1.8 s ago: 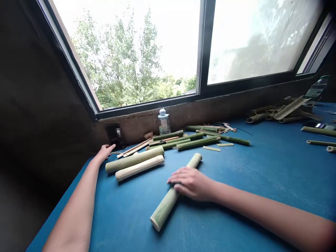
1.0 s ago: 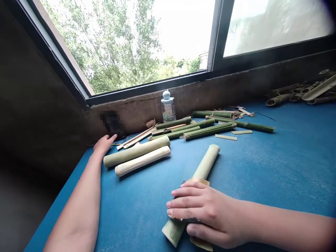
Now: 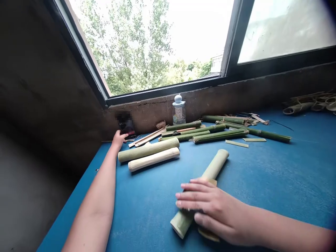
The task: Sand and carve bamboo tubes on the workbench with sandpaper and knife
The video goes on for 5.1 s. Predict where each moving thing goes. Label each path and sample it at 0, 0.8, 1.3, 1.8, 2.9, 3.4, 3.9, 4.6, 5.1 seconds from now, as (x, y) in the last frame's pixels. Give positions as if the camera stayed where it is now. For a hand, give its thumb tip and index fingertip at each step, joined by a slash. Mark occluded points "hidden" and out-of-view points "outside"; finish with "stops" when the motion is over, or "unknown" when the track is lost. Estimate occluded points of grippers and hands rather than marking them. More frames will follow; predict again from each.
pale green bamboo tube: (204, 188) (198, 184) (202, 198) (208, 207) (210, 209) (199, 204) (222, 181) (206, 204) (208, 204)
piece of sandpaper: (202, 203) (205, 167) (218, 166) (218, 169) (209, 197) (203, 184) (204, 201) (217, 158) (225, 157)
left hand: (128, 132)/(126, 133) (62, 100)/(77, 95) (191, 248)/(199, 218) outside/(207, 236) outside/(209, 238) (185, 240)/(173, 249) (196, 248)/(177, 242) outside/(191, 245) outside/(208, 245)
right hand: (196, 209)/(179, 198) (201, 169)/(192, 166) (220, 171)/(208, 166) (212, 191)/(199, 187) (214, 202)/(197, 198) (208, 183)/(196, 179) (204, 207)/(189, 201) (218, 162)/(206, 159) (219, 163)/(209, 156)

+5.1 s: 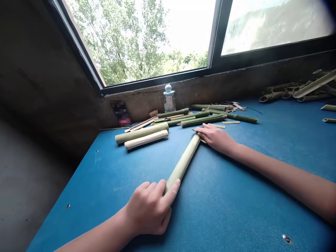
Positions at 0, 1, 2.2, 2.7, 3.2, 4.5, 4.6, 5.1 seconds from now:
pale green bamboo tube: (184, 163) (175, 185) (189, 190) (188, 192) (185, 185) (189, 185) (190, 188) (183, 177)
piece of sandpaper: (201, 133) (204, 127) (189, 143) (183, 159) (185, 149) (181, 180) (188, 152) (188, 148)
left hand: (165, 204)/(179, 182) (173, 196)/(177, 177) unknown
right hand: (196, 137)/(190, 134) (206, 123)/(208, 136) (189, 145)/(182, 146) (183, 168)/(177, 171) (181, 153)/(176, 159) (186, 200)/(175, 200) (188, 167)/(181, 170) (191, 153)/(182, 156)

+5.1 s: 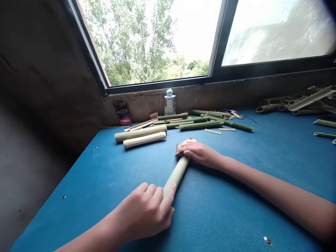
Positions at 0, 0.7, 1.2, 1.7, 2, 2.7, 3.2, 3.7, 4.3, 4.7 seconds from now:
pale green bamboo tube: (176, 176) (172, 171) (173, 169) (172, 161) (173, 163) (172, 165) (174, 166) (172, 162) (162, 168) (156, 171)
piece of sandpaper: (183, 149) (185, 144) (169, 161) (168, 159) (186, 138) (188, 137) (188, 142) (170, 157) (200, 135) (202, 132)
left hand: (169, 206)/(175, 186) (165, 203)/(168, 180) (161, 203)/(161, 179) (159, 187)/(150, 185) (160, 185)/(149, 188) (160, 185)/(150, 188) (161, 188)/(152, 189) (158, 185)/(148, 188) unknown
right hand: (185, 154)/(177, 157) (186, 144)/(181, 141) (171, 164)/(163, 167) (173, 170)/(164, 162) (188, 140)/(182, 137) (184, 145)/(179, 144) (187, 151)/(178, 149) (178, 167)/(167, 163) (201, 140)/(197, 136) (204, 134)/(198, 135)

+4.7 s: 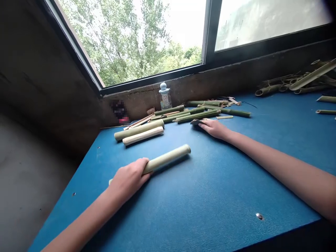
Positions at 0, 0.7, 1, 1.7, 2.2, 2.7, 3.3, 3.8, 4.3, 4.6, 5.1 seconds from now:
pale green bamboo tube: (153, 165) (158, 165) (153, 166) (152, 167) (141, 174) (142, 179) (153, 158) (156, 148) (152, 145) (153, 144) (151, 143)
piece of sandpaper: (197, 123) (171, 142) (166, 147) (176, 142) (179, 159) (184, 156) (188, 141) (196, 146) (187, 143) (190, 143) (189, 150)
left hand: (150, 170)/(147, 166) (154, 176)/(145, 178) (152, 172)/(143, 180) (147, 176)/(138, 180) (146, 177)/(134, 179) (144, 182)/(138, 177) (164, 157)/(150, 163) (144, 144)/(146, 148) (139, 150)/(139, 151) (145, 149)/(146, 148) (140, 144)/(142, 143)
right hand: (198, 125)/(194, 126) (173, 157)/(162, 156) (173, 159)/(160, 156) (179, 150)/(168, 146) (176, 160)/(169, 148) (180, 158)/(182, 155) (188, 137)/(189, 138) (200, 150)/(199, 150) (187, 145)/(189, 143) (192, 148)/(194, 147) (189, 156)/(194, 156)

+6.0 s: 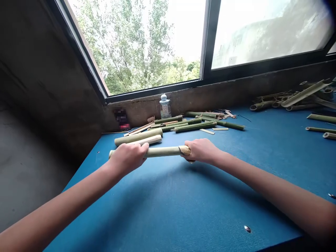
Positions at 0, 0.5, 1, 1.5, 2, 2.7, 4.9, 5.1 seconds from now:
pale green bamboo tube: (150, 153) (149, 156) (146, 159) (153, 150) (154, 166) (147, 134) (145, 140) (145, 140)
piece of sandpaper: (186, 152) (188, 157) (180, 156) (192, 150) (187, 147) (205, 130) (185, 149) (178, 157)
cream-colored carved bamboo piece: (146, 141) (146, 141) (146, 141) (146, 141) (146, 141) (146, 141) (166, 154) (170, 150)
left hand: (143, 154)/(142, 155) (140, 155)/(142, 157) (133, 169)/(128, 169) (142, 153)/(142, 153) (147, 177)/(142, 177) (136, 138)/(133, 135) (120, 121)/(119, 123) (109, 105)/(111, 107)
right hand: (186, 156)/(189, 153) (186, 164)/(189, 160) (183, 155)/(184, 155) (190, 157)/(193, 154) (188, 143)/(189, 144) (204, 116)/(192, 131) (179, 157)/(170, 155) (172, 171)/(164, 167)

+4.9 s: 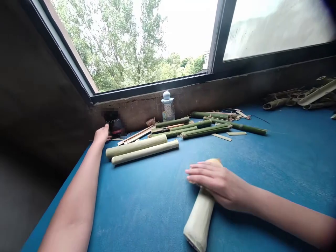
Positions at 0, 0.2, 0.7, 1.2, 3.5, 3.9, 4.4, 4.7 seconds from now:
piece of sandpaper: (211, 172) (204, 188) (206, 179) (211, 167) (199, 177) (194, 165) (186, 205) (188, 185)
cream-colored carved bamboo piece: (202, 206) (216, 215) (215, 214) (204, 211) (204, 218) (201, 209) (193, 224) (196, 240)
left hand: (112, 126)/(110, 128) (94, 107)/(98, 109) (197, 236)/(176, 234) (185, 229)/(173, 227) outside/(198, 226) outside/(202, 237) outside/(198, 238) outside
right hand: (203, 184)/(188, 180) (202, 219)/(184, 205) (203, 196)/(186, 190) (200, 186)/(185, 176) (202, 198)/(186, 188) (196, 184)/(183, 177) (194, 206)/(178, 201) (196, 202)/(180, 194)

